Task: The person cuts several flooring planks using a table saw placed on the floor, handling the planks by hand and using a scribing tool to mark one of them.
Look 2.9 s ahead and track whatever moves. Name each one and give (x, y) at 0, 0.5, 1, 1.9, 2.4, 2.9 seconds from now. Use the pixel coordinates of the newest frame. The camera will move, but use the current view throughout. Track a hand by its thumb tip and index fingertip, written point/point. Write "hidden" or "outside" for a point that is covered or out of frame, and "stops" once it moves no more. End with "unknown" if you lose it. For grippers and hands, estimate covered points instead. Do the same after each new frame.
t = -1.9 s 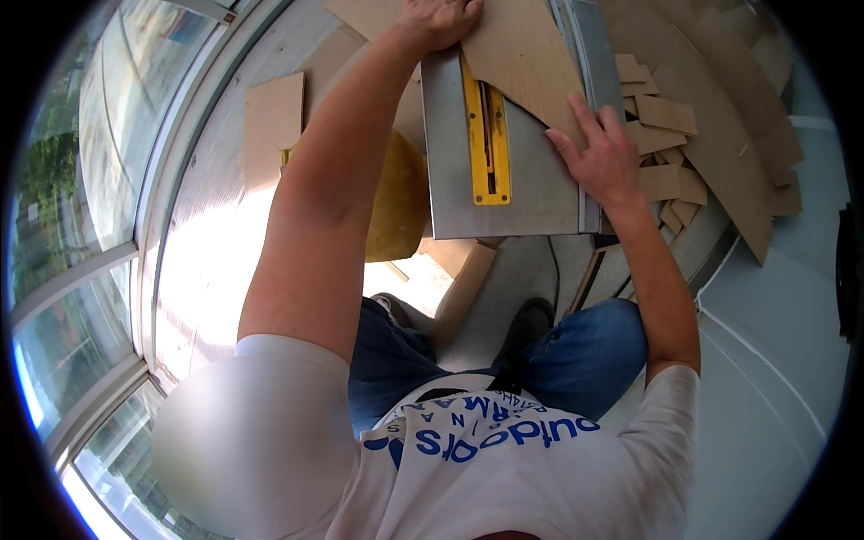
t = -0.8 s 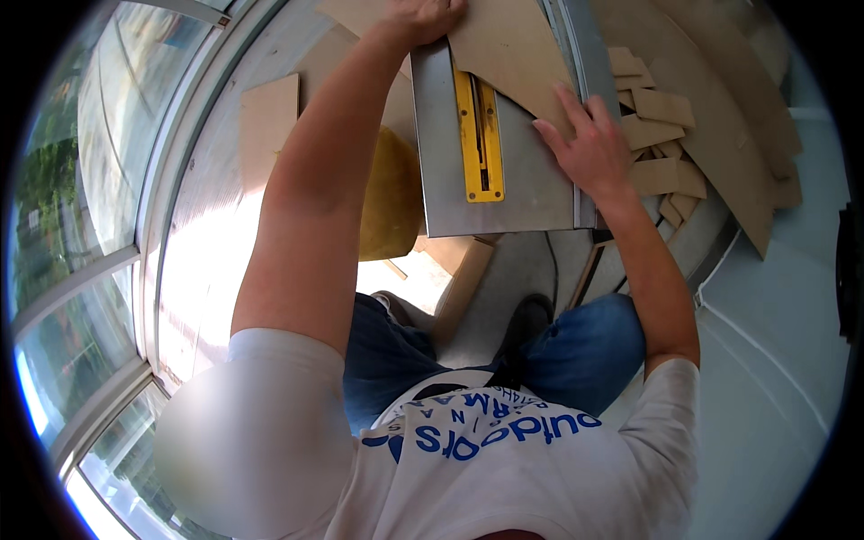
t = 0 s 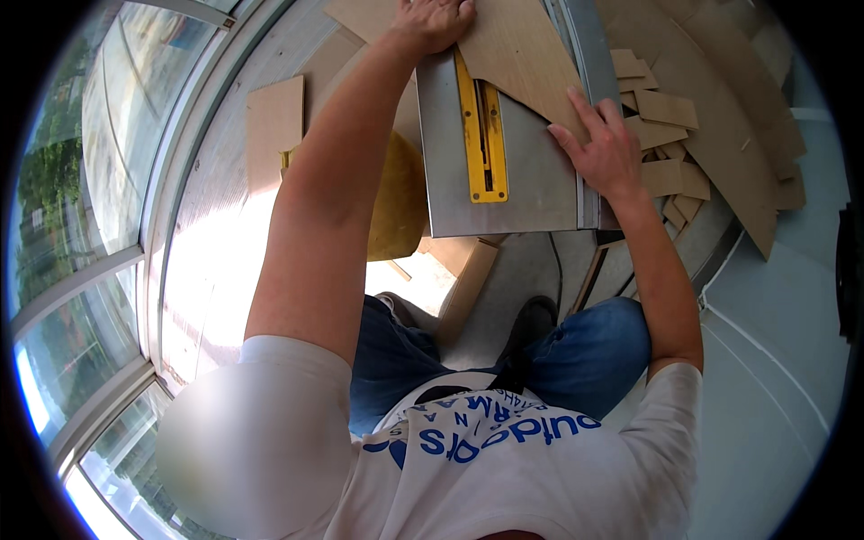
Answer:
short angle-cut wooden plank piece: (521, 54) (527, 54) (535, 31) (226, 251) (251, 284) (252, 297)
left hand: (469, 3)/outside (471, 4)/outside outside (234, 287)/(234, 281) (262, 306)/(257, 312) (288, 279)/(284, 283)
right hand: (553, 128)/(572, 92) (558, 129)/(577, 92) (594, 105)/(607, 77) (656, 81)/(662, 80) (630, 61)/(639, 69) (661, 83)/(660, 89)

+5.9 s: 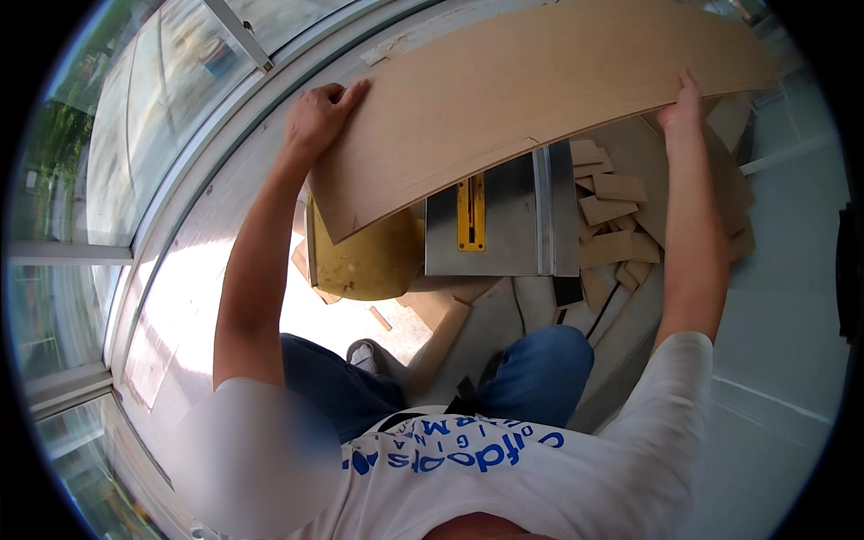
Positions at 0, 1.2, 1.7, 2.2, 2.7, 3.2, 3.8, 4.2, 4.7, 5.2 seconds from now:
long light-wood flooring plank: (527, 88) (503, 102) (488, 110) (476, 130) (468, 141) (463, 148) stops
left hand: (365, 83)/(345, 97) (450, 86)/(416, 86) (454, 79)/(426, 80) (453, 75)/(430, 82) (452, 74)/(431, 75) (453, 72)/(433, 74) (454, 74)/(434, 77) stops
right hand: (678, 64)/(669, 61) (553, 93)/(569, 88) (536, 98)/(544, 88) (535, 96)/(543, 86) (537, 96)/(546, 86) (540, 93)/(548, 83) (539, 94)/(547, 83) (538, 97)/(546, 86) (540, 101)/(549, 88) (543, 102)/(552, 91)

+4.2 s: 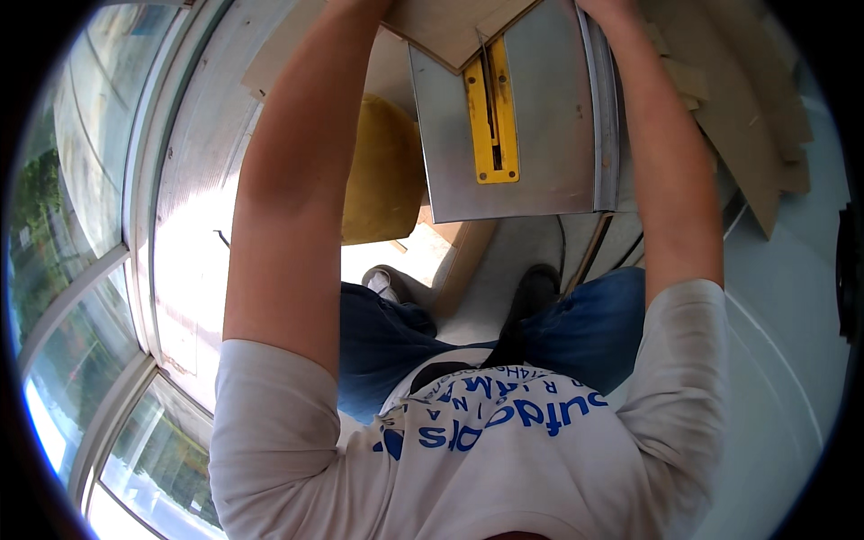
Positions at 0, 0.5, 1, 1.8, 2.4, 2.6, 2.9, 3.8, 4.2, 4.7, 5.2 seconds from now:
long light-wood flooring plank: (462, 16) (465, 15) (468, 15) (480, 2) (483, 3) (482, 1) outside outside outside outside (615, 33)
left hand: outside outside outside outside outside outside outside outside (258, 68)/(239, 85) outside/(259, 9) outside

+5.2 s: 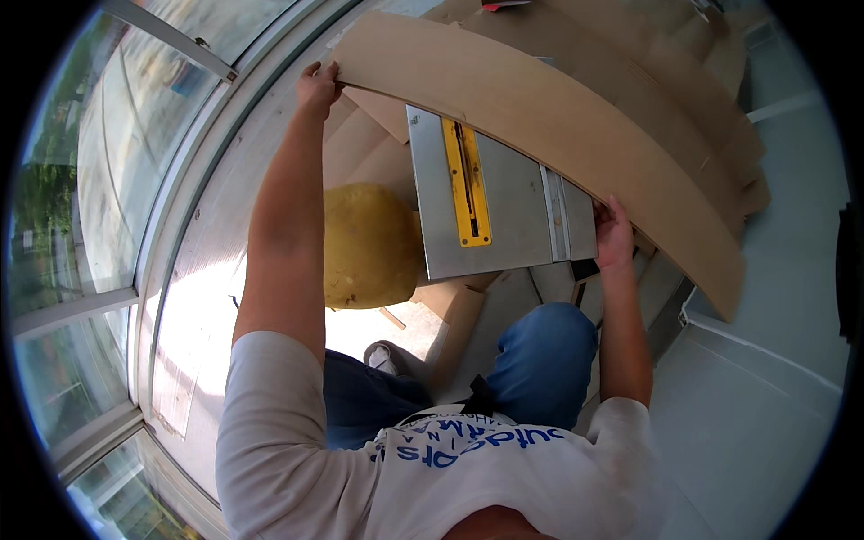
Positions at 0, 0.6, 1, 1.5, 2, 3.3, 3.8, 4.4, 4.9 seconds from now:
long light-wood flooring plank: (560, 121) (561, 137) (555, 135) (554, 136) (554, 142) (541, 91) (447, 131) (408, 160) (426, 150)
left hand: (335, 61)/(319, 65) (334, 63)/(322, 64) (334, 64)/(323, 65) (335, 68)/(321, 69) (335, 74)/(320, 75) (287, 105)/(265, 94) (290, 195)/(270, 196) (331, 253)/(313, 248) (365, 225)/(351, 225)
right hand: (613, 194)/(603, 191) (622, 224)/(613, 216) (624, 224)/(616, 216) (626, 226)/(618, 218) (627, 234)/(618, 226) (648, 156)/(642, 147) (605, 54)/(592, 53) (548, 105)/(560, 112) (574, 134)/(589, 137)

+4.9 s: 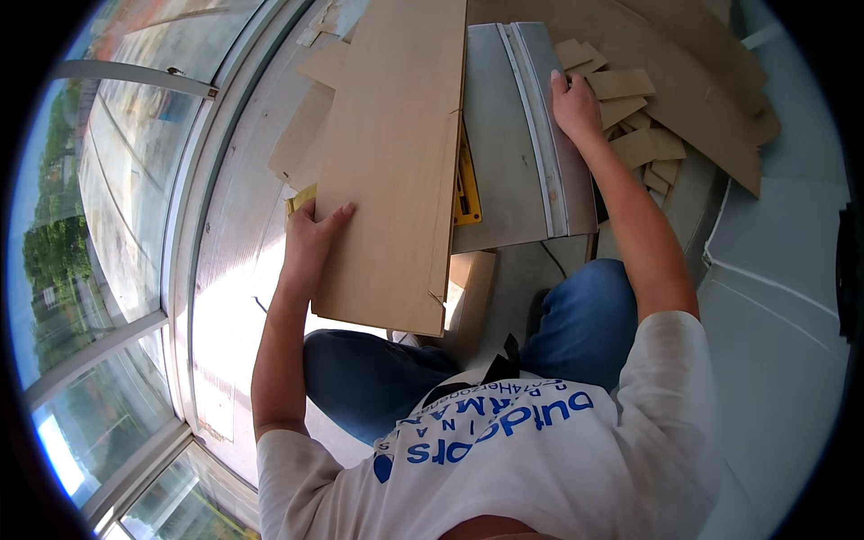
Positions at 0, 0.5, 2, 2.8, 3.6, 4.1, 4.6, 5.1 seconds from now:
long light-wood flooring plank: (398, 121) (384, 127) (390, 133) (391, 132) (394, 132) (393, 131) (393, 139) (394, 142)
left hand: (350, 206)/(341, 209) (334, 199)/(326, 202) (365, 148)/(346, 162) (374, 151)/(344, 163) (378, 153)/(345, 165) (377, 152)/(346, 166) (378, 162)/(344, 172) (382, 167)/(347, 178)
right hand: (552, 76)/(571, 78) (408, 299)/(415, 299) (466, 215)/(477, 191) (472, 218)/(478, 190) (471, 220)/(478, 192) (472, 222)/(479, 194) (474, 232)/(481, 205) (475, 237)/(483, 210)

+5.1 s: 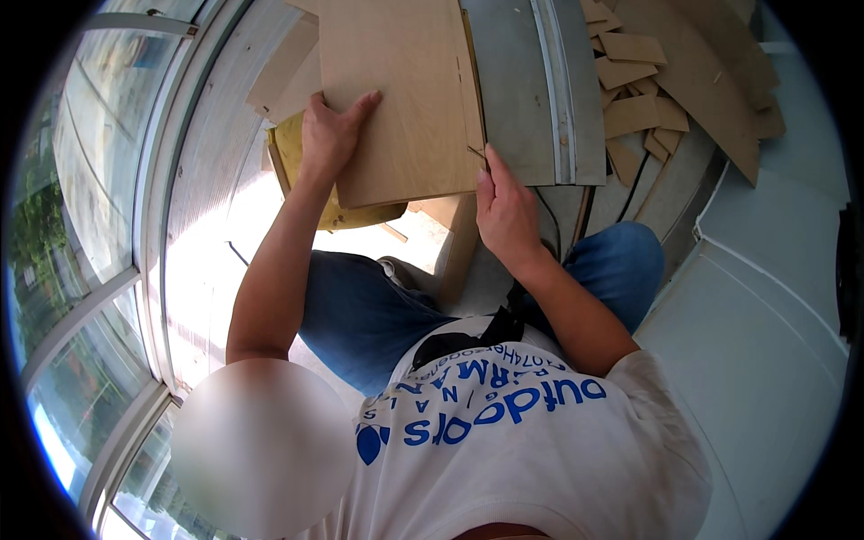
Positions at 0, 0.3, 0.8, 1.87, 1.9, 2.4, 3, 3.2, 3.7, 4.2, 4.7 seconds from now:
long light-wood flooring plank: (397, 67) (397, 70) (397, 70) (397, 71) (397, 71) (394, 72) (395, 77) (395, 82) (395, 90) (395, 101) (396, 104)
left hand: (380, 94)/(337, 106) (378, 99)/(333, 109) (376, 95)/(335, 105) (376, 99)/(334, 108) (376, 100)/(333, 109) (379, 108)/(338, 117) (382, 119)/(340, 130) (382, 125)/(340, 135) (385, 141)/(341, 148) (386, 156)/(339, 160) (386, 162)/(340, 168)
right hand: (479, 175)/(489, 148) (478, 182)/(489, 153) (478, 178)/(489, 150) (478, 179)/(488, 151) (478, 180)/(487, 152) (481, 188)/(490, 160) (481, 199)/(490, 170) (483, 206)/(492, 178) (484, 222)/(494, 193) (485, 237)/(494, 206) (484, 244)/(493, 213)

